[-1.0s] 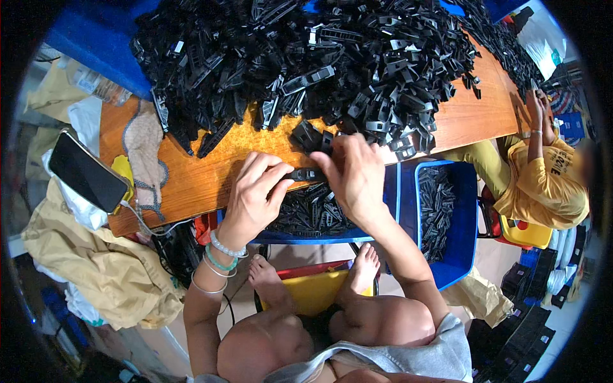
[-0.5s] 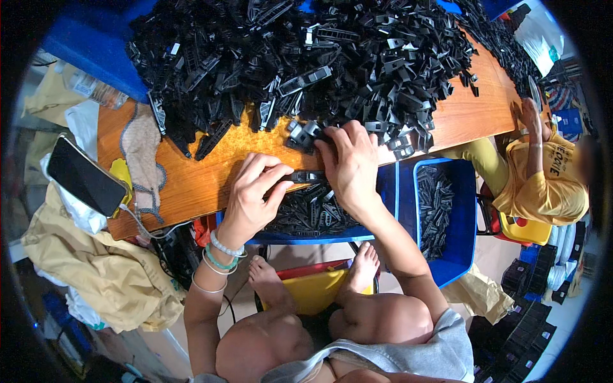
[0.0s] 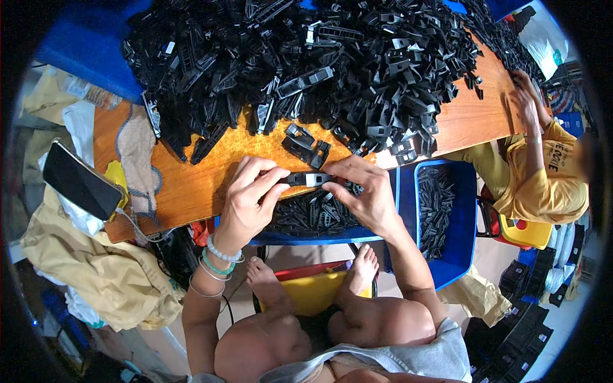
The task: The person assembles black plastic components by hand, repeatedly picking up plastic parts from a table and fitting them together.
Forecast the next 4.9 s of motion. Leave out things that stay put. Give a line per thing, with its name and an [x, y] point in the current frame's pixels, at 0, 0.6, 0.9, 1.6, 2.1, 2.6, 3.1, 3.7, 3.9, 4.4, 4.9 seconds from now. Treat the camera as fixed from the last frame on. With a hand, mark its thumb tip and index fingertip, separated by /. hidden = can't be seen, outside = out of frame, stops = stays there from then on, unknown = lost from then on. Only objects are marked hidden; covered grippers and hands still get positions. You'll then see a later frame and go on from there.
long black plastic lever: [262, 117] [262, 117] [260, 117] [274, 172] [291, 181] [289, 197] hidden hidden hidden hidden hidden
short black plastic clip: [320, 153] [320, 153] [316, 156] [320, 173] [314, 180] [307, 203] hidden hidden hidden hidden hidden
long black plastic lever: hidden hidden hidden hidden hidden hidden [264, 132] [281, 180] [281, 182] [280, 186] hidden
short black plastic clip: hidden hidden hidden hidden hidden hidden [307, 145] [304, 178] [305, 181] [296, 186] hidden
left hand: [283, 184]/[284, 172] [287, 190]/[285, 170] [260, 127]/[250, 113] [260, 181]/[256, 172] [277, 186]/[275, 174] [286, 170]/[273, 151] [267, 130]/[262, 127] [274, 187]/[272, 171] [274, 188]/[273, 173] [282, 192]/[281, 177] [258, 123]/[250, 111]
right hand: [328, 185]/[329, 172] [322, 192]/[320, 176] [323, 162]/[322, 144] [320, 180]/[322, 162] [325, 191]/[322, 173] [315, 180]/[312, 163] [311, 156]/[308, 134] [317, 188]/[311, 168] [322, 184]/[310, 169] [310, 195]/[302, 176] [307, 161]/[309, 148]

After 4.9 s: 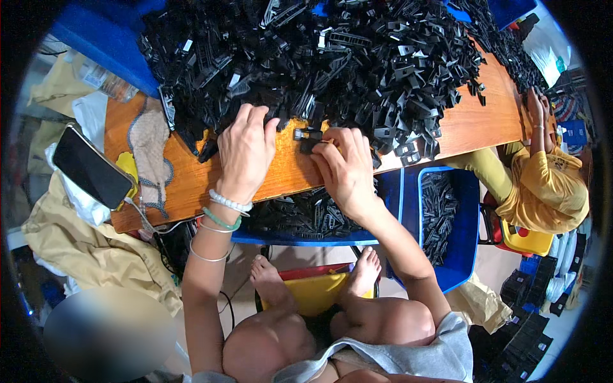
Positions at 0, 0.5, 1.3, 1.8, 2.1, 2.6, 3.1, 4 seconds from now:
short black plastic clip: [312, 147] [319, 170] hidden hidden hidden hidden hidden hidden
long black plastic lever: [251, 113] [294, 173] hidden hidden hidden hidden hidden hidden
short black plastic clip: [307, 135] [307, 135] [308, 132] [344, 153] [323, 164] [316, 163] [308, 164] hidden
long black plastic lever: hidden [256, 114] [258, 109] [301, 167] [288, 166] [290, 164] [291, 166] hidden
short black plastic clip: [373, 154] [373, 154] [373, 154] [373, 154] [373, 154] hidden hidden [360, 151]
left hand: [270, 121]/[263, 109] [284, 181]/[286, 168] [257, 141]/[263, 120] [304, 177]/[307, 153] [274, 173]/[271, 157] [276, 171]/[275, 159] [284, 177]/[282, 159] [267, 126]/[260, 126]
right hand: [315, 159]/[318, 146] [315, 182]/[316, 160] [310, 156]/[314, 140] [349, 153]/[335, 136] [322, 181]/[324, 148] [325, 176]/[319, 155] [312, 182]/[308, 163] [365, 163]/[368, 153]

